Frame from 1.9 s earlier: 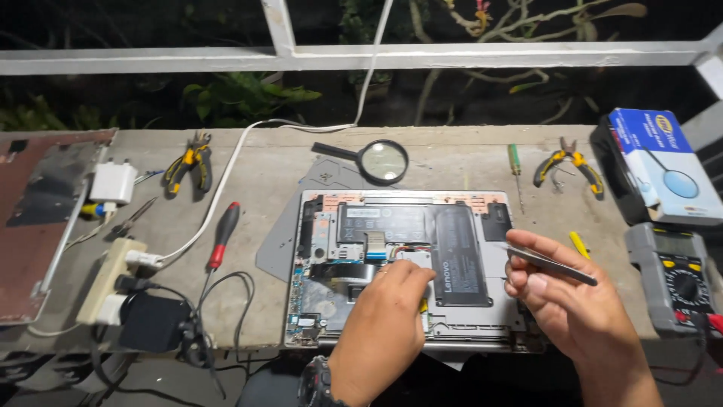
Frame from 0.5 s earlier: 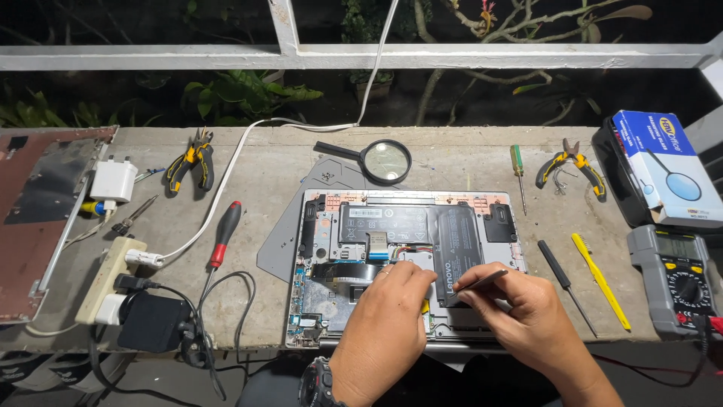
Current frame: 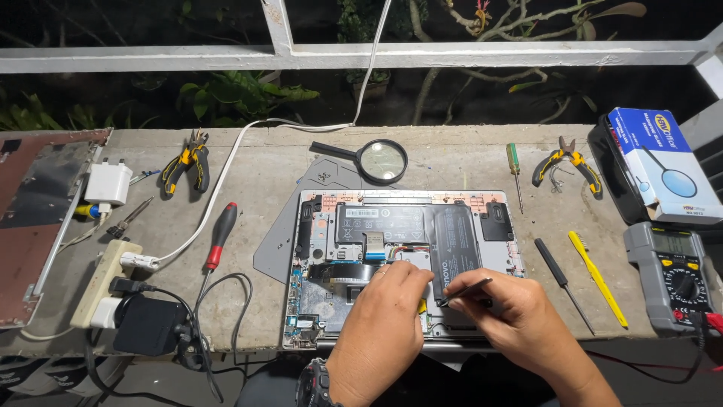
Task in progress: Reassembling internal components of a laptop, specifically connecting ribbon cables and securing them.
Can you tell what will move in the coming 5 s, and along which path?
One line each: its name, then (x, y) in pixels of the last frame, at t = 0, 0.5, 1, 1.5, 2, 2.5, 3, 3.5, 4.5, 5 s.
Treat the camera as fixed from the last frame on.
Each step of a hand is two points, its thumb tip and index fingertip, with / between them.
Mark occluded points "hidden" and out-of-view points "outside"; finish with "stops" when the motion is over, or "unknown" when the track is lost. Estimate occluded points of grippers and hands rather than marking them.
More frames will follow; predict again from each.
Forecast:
metal tweezers: (465, 291) (482, 278) (569, 215) hidden hidden hidden hidden hidden hidden hidden
slim black precision screwdriver: (559, 278) (559, 278) (559, 278) (559, 278) (560, 245) (516, 210) (521, 182) (514, 168) (497, 163) (491, 164)
black flat ribbon cable: (342, 274) (344, 272) (338, 273) (341, 274) (342, 273) (348, 275) (349, 238) (324, 269) stops
left hand: (403, 310)/(430, 285) (402, 308)/(430, 283) (398, 306)/(425, 277) (399, 305)/(426, 278) (400, 306)/(429, 279) (420, 299)/(437, 274) (408, 269)/(426, 252) (398, 253)/(401, 245) stops
right hand: (456, 304)/(452, 296) (464, 293)/(463, 287) (552, 221)/(551, 215) (561, 272)/(581, 261) (559, 259)/(561, 234) (514, 220)/(547, 175) (513, 192)/(545, 151) (503, 180)/(525, 143) (487, 177)/(506, 135) (477, 175)/(497, 140)

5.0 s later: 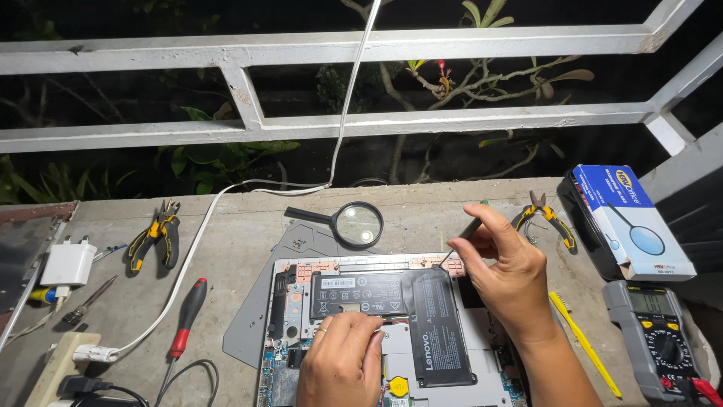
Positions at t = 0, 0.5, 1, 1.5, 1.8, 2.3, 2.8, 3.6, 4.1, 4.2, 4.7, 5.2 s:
black flat ribbon cable: (296, 357) (292, 372) hidden hidden hidden hidden hidden hidden hidden hidden hidden hidden
left hand: (377, 331)/(380, 321) (375, 332)/(379, 323) (378, 339)/(381, 327) (386, 337)/(387, 325) (386, 336)/(387, 325) (382, 341)/(385, 329) (385, 341)/(387, 329) (391, 342)/(392, 332) (393, 339)/(396, 332) stops
right hand: (453, 244)/(468, 212) (456, 243)/(461, 210) (458, 237)/(473, 202) (448, 245)/(451, 216) (441, 241)/(448, 225) (444, 240)/(448, 224) (452, 243)/(452, 221) (450, 247)/(446, 229) (448, 253)/(444, 236) (445, 253)/(444, 241) (442, 254)/(446, 246) (451, 251)/(452, 227)

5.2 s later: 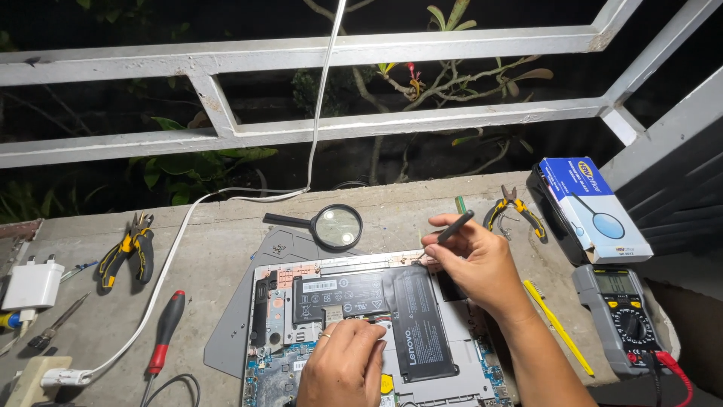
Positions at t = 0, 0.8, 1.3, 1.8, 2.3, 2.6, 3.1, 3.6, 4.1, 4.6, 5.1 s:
slim black precision screwdriver: (447, 234) (410, 240) (403, 240) (422, 236) (426, 230) (470, 219) (503, 253) (418, 227) (409, 220) (439, 229) (337, 244)
left hand: (381, 340)/(382, 334) (385, 345)/(388, 336) (381, 349)/(386, 338) (384, 348)/(388, 338) (382, 348)/(388, 336) (384, 349)/(389, 337) (383, 350)/(387, 336) (391, 360)/(389, 353) (381, 357)/(382, 360) (387, 358)/(386, 358) (389, 366)/(377, 364)
right hand: (430, 249)/(429, 226) (413, 257)/(423, 263) (409, 256)/(423, 256) (422, 245)/(433, 259) (424, 244)/(427, 259) (459, 233)/(457, 244) (500, 263)/(496, 264) (410, 235)/(406, 225) (406, 226)/(416, 183) (435, 239)/(442, 199) (333, 259)/(339, 229)

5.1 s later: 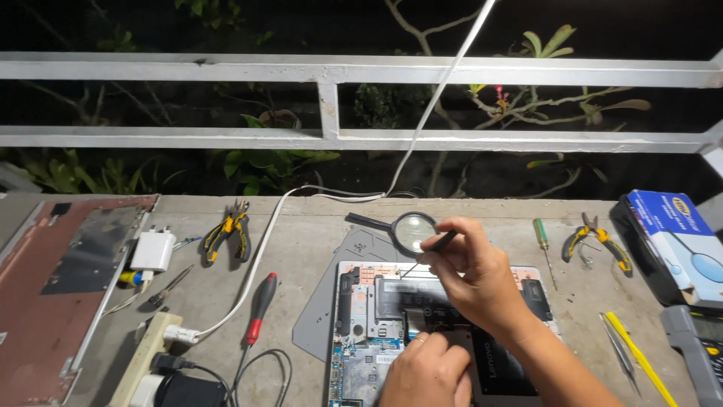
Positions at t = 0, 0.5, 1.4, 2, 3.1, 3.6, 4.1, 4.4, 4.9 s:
slim black precision screwdriver: (434, 248) (396, 246) (384, 247) (377, 247) (386, 256) (383, 251) (394, 244) (431, 236) (646, 281)
right hand: (427, 261)/(439, 233) (394, 256)/(394, 225) (372, 252)/(379, 235) (389, 261)/(363, 229) (369, 270)/(374, 265) (373, 270)/(372, 253) (378, 260)/(377, 246) (414, 254)/(414, 241) (612, 282)/(618, 280)

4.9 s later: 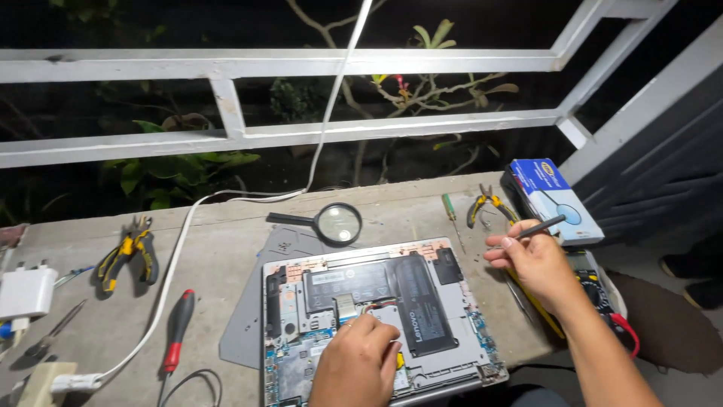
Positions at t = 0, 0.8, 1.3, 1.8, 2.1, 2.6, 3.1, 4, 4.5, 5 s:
slim black precision screwdriver: (529, 233) (537, 224) (357, 250) (319, 268) (315, 264) (300, 270) (290, 278) (314, 283) (304, 290) (306, 288)
left hand: (395, 345)/(395, 342) (395, 345)/(394, 341) (393, 368)/(392, 354) (399, 368)/(393, 366) (401, 369)/(397, 368) (388, 375)/(391, 370) (278, 294)/(281, 275) (309, 301)/(314, 294) (309, 297)/(310, 311) (305, 311)/(323, 296)
right hand: (505, 238)/(510, 236) (517, 235)/(515, 235) (348, 281)/(371, 203) (317, 287)/(327, 245) (311, 282)/(323, 247) (300, 286)/(292, 249) (294, 278)/(286, 260) (312, 289)/(296, 268) (306, 297)/(288, 283) (302, 299)/(285, 273)

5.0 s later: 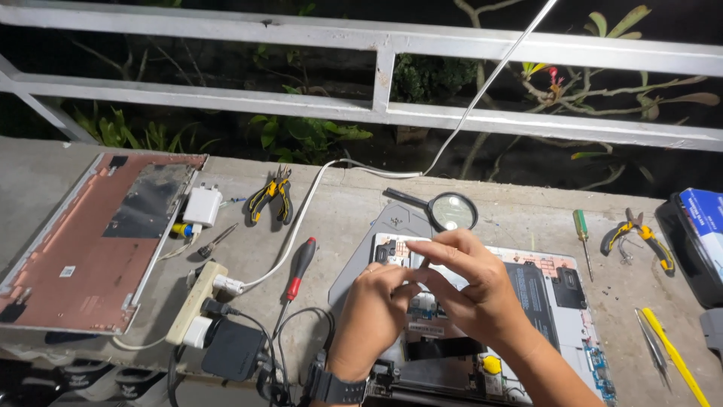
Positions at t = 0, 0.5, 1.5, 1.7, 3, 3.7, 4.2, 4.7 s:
slim black precision screwdriver: (420, 266) (425, 277) (428, 275) (432, 270) (440, 282) (446, 280) (462, 264) (426, 250)
left hand: (409, 288)/(429, 278) (411, 289)/(402, 296) (388, 283)/(403, 280) (388, 282)/(404, 279) (396, 283)/(401, 279) (401, 283)/(406, 279) (442, 291)/(450, 278) (426, 277)/(427, 272)
right hand: (419, 275)/(412, 245) (408, 286)/(414, 282) (415, 289)/(414, 277) (422, 285)/(418, 265) (426, 289)/(424, 290) (429, 286)/(429, 287) (558, 299)/(559, 290) (658, 354)/(665, 329)

